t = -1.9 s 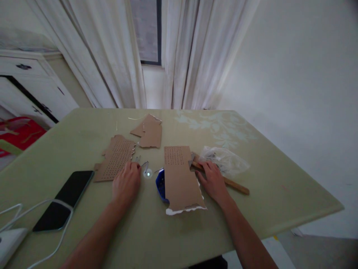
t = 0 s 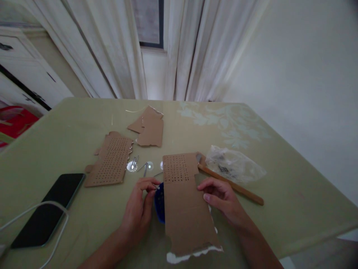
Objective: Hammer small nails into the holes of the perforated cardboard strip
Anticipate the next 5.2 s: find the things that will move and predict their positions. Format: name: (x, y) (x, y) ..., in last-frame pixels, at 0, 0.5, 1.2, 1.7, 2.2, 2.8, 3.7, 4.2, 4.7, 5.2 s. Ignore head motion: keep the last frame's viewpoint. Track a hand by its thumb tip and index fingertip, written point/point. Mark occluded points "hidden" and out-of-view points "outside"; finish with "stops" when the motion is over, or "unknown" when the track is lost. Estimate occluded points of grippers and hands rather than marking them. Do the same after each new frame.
small metal nail: (156, 187) (149, 181) (159, 180) (162, 180) (162, 180) (162, 181) (162, 181) (163, 180) (163, 182) (167, 180)
left hand: (150, 189)/(155, 190) (146, 182)/(151, 180) (157, 180)/(158, 178) (161, 183)/(163, 181) (161, 183)/(164, 182) (160, 183)/(163, 182) (160, 184)/(164, 182) stops
right hand: (202, 196)/(199, 190) (207, 178)/(202, 177) (206, 164)/(204, 162) (204, 166)/(202, 163) (202, 166)/(201, 164) (202, 167)/(200, 164) (202, 167)/(200, 165) (202, 168)/(200, 165) (208, 166)/(207, 167) (197, 170)/(195, 172)

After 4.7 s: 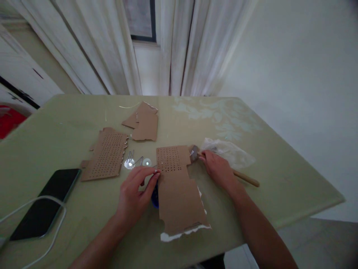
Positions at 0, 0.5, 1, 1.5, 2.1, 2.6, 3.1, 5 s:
wooden-handled hammer: (222, 166) (209, 165) (201, 165) (203, 164) (203, 168) (201, 165) (198, 165) (213, 162)
left hand: (155, 174)/(158, 172) (157, 173)/(160, 172) (157, 173)/(161, 172) (157, 174)/(160, 175) (156, 174)/(159, 175) (164, 180)/(160, 162) (164, 180)/(159, 162) (154, 173)/(155, 173)
right hand: (201, 158)/(201, 159) (187, 157)/(186, 160) (175, 162)/(175, 163) (174, 165)/(176, 165) (170, 167)/(176, 167) (170, 166)/(173, 165) (166, 170)/(170, 169) (177, 165)/(180, 164)

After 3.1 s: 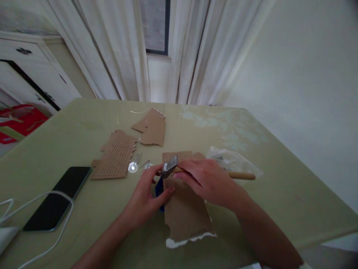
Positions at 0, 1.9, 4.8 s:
wooden-handled hammer: (206, 172) (221, 170) hidden
left hand: (171, 185)/(166, 166) (161, 177)/(162, 178) (164, 179)/(168, 181)
right hand: (174, 175)/(177, 174) (185, 171)/(187, 170) unknown

